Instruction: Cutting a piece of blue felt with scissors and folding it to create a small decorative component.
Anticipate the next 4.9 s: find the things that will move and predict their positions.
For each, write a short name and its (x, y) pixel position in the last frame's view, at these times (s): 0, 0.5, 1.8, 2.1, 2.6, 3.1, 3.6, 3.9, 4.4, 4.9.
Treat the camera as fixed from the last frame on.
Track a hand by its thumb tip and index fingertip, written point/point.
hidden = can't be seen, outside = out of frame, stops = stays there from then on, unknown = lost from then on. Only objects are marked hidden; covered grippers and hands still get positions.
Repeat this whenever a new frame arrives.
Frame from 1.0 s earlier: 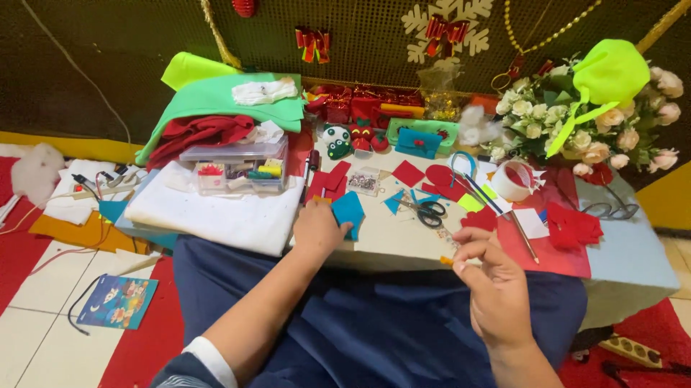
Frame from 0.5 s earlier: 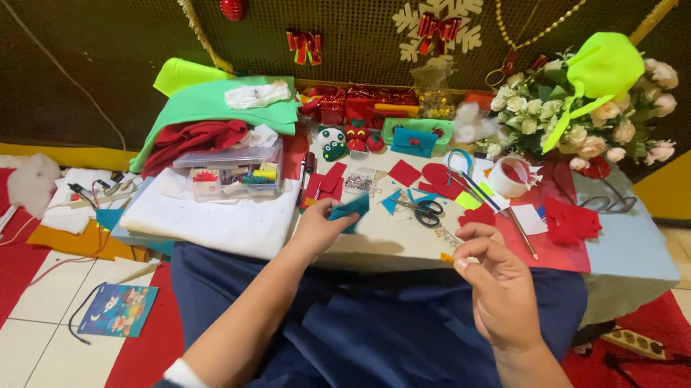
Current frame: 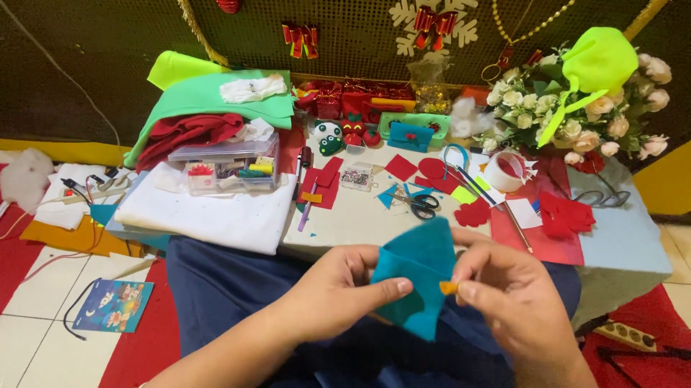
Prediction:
teal blue felt envelope pouch: (416, 280) (422, 291) (409, 267) (412, 272) (406, 262) (411, 280) (412, 280) (413, 285) (399, 287) (408, 284)
small orange felt strip: (448, 288) (436, 347) (408, 328) (411, 326) (438, 335) (439, 326) (440, 321) (415, 291) (410, 286) (420, 287)
left hand: (401, 291)/(410, 283) (395, 272)/(418, 276) (382, 262)/(411, 238) (382, 254)/(411, 247) (379, 266)/(404, 258) (391, 293)/(416, 283) (394, 304)/(420, 264) (393, 316)/(424, 273) (392, 318)/(425, 267) (394, 293)/(389, 204)
right hand: (465, 294)/(464, 290) (456, 359)/(455, 346) (423, 343)/(421, 331) (426, 339)/(425, 326) (451, 344)/(448, 336) (452, 340)/(453, 326) (455, 334)/(456, 325) (430, 310)/(438, 306) (422, 305)/(433, 299) (436, 294)/(438, 297)

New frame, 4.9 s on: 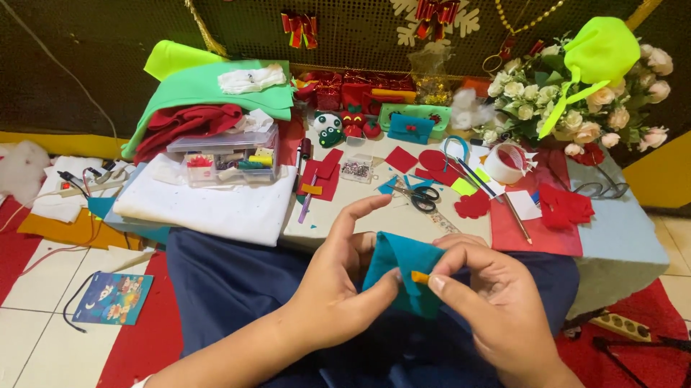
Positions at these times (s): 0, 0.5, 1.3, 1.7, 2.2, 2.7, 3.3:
teal blue felt envelope pouch: (408, 275) (398, 269) (411, 275) (410, 272) (410, 275) (413, 291) (418, 292)
small orange felt strip: (420, 278) (447, 263) (416, 288) (415, 282) (414, 285) (415, 301) (422, 297)
left hand: (394, 283)/(389, 195) (387, 276)/(389, 213) (400, 297)/(400, 222) (405, 307)/(403, 224) (399, 295)/(392, 240) (403, 313)/(424, 281) (404, 303)/(409, 287)
right hand: (437, 284)/(438, 288) (455, 280)/(453, 277) (434, 301)/(438, 293) (428, 300)/(439, 293) (427, 304)/(430, 258) (429, 321)/(442, 303) (429, 314)/(436, 302)

